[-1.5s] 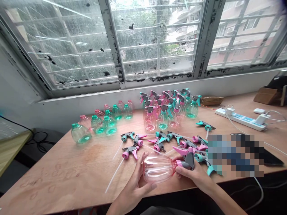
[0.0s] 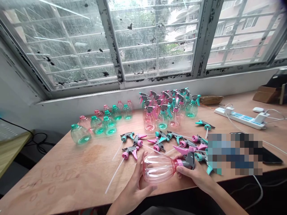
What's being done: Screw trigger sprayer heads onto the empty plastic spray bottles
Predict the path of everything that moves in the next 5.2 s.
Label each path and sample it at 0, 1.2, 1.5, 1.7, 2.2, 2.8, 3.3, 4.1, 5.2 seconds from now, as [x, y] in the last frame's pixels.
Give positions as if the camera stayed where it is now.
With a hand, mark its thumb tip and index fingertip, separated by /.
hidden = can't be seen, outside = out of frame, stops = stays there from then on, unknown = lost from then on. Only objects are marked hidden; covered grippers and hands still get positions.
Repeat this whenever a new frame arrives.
left hand: [156, 186]/[143, 152] [156, 184]/[144, 151] [158, 188]/[146, 152] [158, 187]/[146, 152] [157, 188]/[145, 152] [157, 186]/[143, 151] [157, 187]/[145, 151] [158, 188]/[147, 152] [159, 195]/[146, 153]
right hand: [176, 167]/[175, 161] [176, 166]/[176, 161] [176, 166]/[175, 160] [176, 166]/[176, 161] [176, 164]/[177, 162] [176, 165]/[177, 161] [178, 165]/[179, 163] [179, 161]/[179, 160] [180, 161]/[179, 158]

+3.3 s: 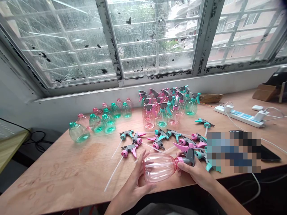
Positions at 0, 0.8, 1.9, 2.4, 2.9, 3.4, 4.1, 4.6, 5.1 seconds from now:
left hand: [156, 185]/[145, 150] [157, 186]/[146, 150] [158, 193]/[145, 151] [157, 190]/[145, 151] [154, 181]/[144, 151] [156, 184]/[144, 150] [155, 185]/[144, 151] [155, 186]/[144, 151] [152, 179]/[145, 150]

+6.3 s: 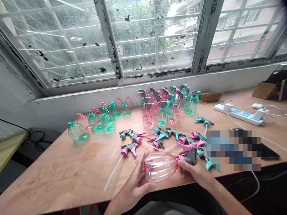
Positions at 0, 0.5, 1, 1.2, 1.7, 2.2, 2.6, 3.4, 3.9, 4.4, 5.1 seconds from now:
left hand: [155, 185]/[145, 150] [154, 185]/[144, 151] [155, 185]/[145, 151] [154, 183]/[143, 150] [154, 182]/[143, 150] [154, 185]/[145, 151] [154, 187]/[144, 152] [154, 187]/[146, 152] [153, 183]/[147, 152] [152, 181]/[145, 151] [145, 172]/[146, 152]
right hand: [178, 160]/[178, 157] [178, 160]/[178, 157] [178, 161]/[178, 157] [178, 161]/[178, 158] [178, 161]/[177, 159] [178, 162]/[178, 160] [178, 161]/[178, 160] [177, 161]/[179, 162] [177, 162]/[179, 167] [176, 161]/[179, 167] [176, 163]/[180, 172]

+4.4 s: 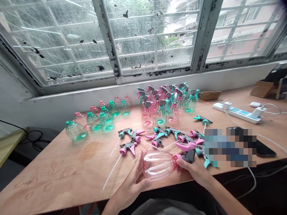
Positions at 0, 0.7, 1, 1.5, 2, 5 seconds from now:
clear pink plastic bottle: [159, 165] [158, 164] [161, 169] [170, 176] [196, 119] [184, 113]
pink and grey trigger sprayer head: [188, 155] [189, 157] [189, 153] [195, 151] [230, 111] [185, 99]
left hand: [151, 180]/[144, 150] [144, 171]/[145, 150] [156, 193]/[147, 153] [164, 202]/[154, 164] [158, 190]/[158, 163] [113, 128]/[106, 118]
right hand: [175, 159]/[178, 165] [175, 161]/[178, 170] [176, 157]/[184, 166] [186, 155]/[191, 166] [217, 112]/[218, 116] unknown

